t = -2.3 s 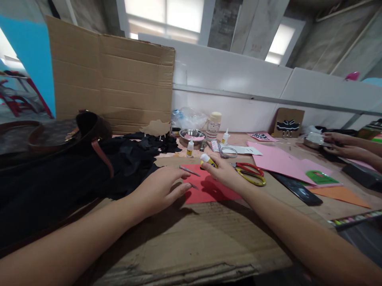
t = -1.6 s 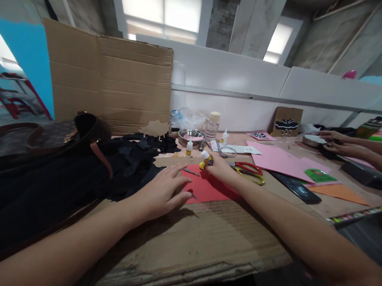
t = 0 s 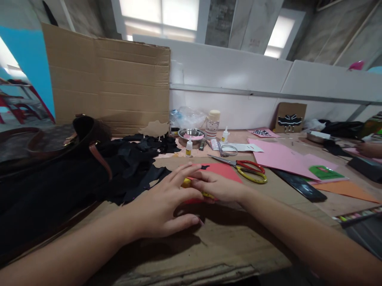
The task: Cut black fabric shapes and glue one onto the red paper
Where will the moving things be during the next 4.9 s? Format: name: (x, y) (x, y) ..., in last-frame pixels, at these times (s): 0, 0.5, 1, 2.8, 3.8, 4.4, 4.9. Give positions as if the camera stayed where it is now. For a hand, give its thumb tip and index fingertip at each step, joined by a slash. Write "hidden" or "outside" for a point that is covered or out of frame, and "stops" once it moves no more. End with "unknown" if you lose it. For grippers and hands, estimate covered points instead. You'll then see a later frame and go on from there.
yellow glue stick: (196, 187) (218, 145) (210, 143) stops
metal tweezers: (190, 171) (190, 171) (190, 171) hidden (209, 165) stops
red paper sheet: (218, 175) (218, 175) (218, 175) (218, 175) (202, 219) (203, 223) (203, 223)
narrow black fabric piece: (201, 222) (200, 210) (201, 222) (197, 222) (188, 183) (190, 196) (192, 196)
left hand: (198, 221)/(206, 203) (195, 208)/(198, 192) (195, 220)/(198, 193) (193, 217)/(197, 196) (186, 180)/(190, 189) (193, 192)/(189, 187) (192, 191)/(189, 184)
right hand: (188, 185)/(177, 181) (214, 145)/(212, 142) (206, 140)/(209, 132) unknown

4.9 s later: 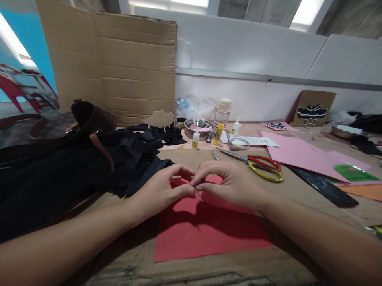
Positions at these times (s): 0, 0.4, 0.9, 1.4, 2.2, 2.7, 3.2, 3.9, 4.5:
narrow black fabric piece: (198, 195) (198, 191) (196, 178) (195, 176) (194, 173) (204, 187) (202, 188) (201, 187) (198, 184)
left hand: (198, 188)/(196, 180) (197, 186)/(196, 180) (192, 175)/(190, 180) (194, 178)/(188, 183) (197, 176)/(188, 185) (191, 186)/(195, 183) unknown
right hand: (195, 186)/(191, 190) (194, 184)/(192, 186) (199, 178)/(199, 175) (199, 169)/(199, 169) (203, 179)/(197, 177) (212, 187)/(210, 192) (212, 190)/(205, 195) (210, 190)/(205, 195) (207, 186)/(203, 192)

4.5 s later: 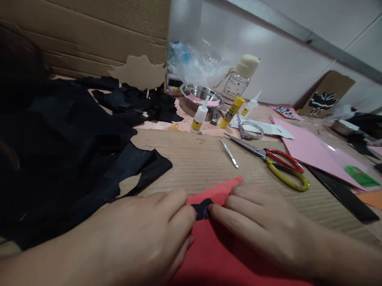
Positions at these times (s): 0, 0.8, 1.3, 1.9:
left hand: (175, 223)/(179, 237) (170, 232)/(185, 236) (174, 230)/(185, 235) (176, 229)/(187, 235)

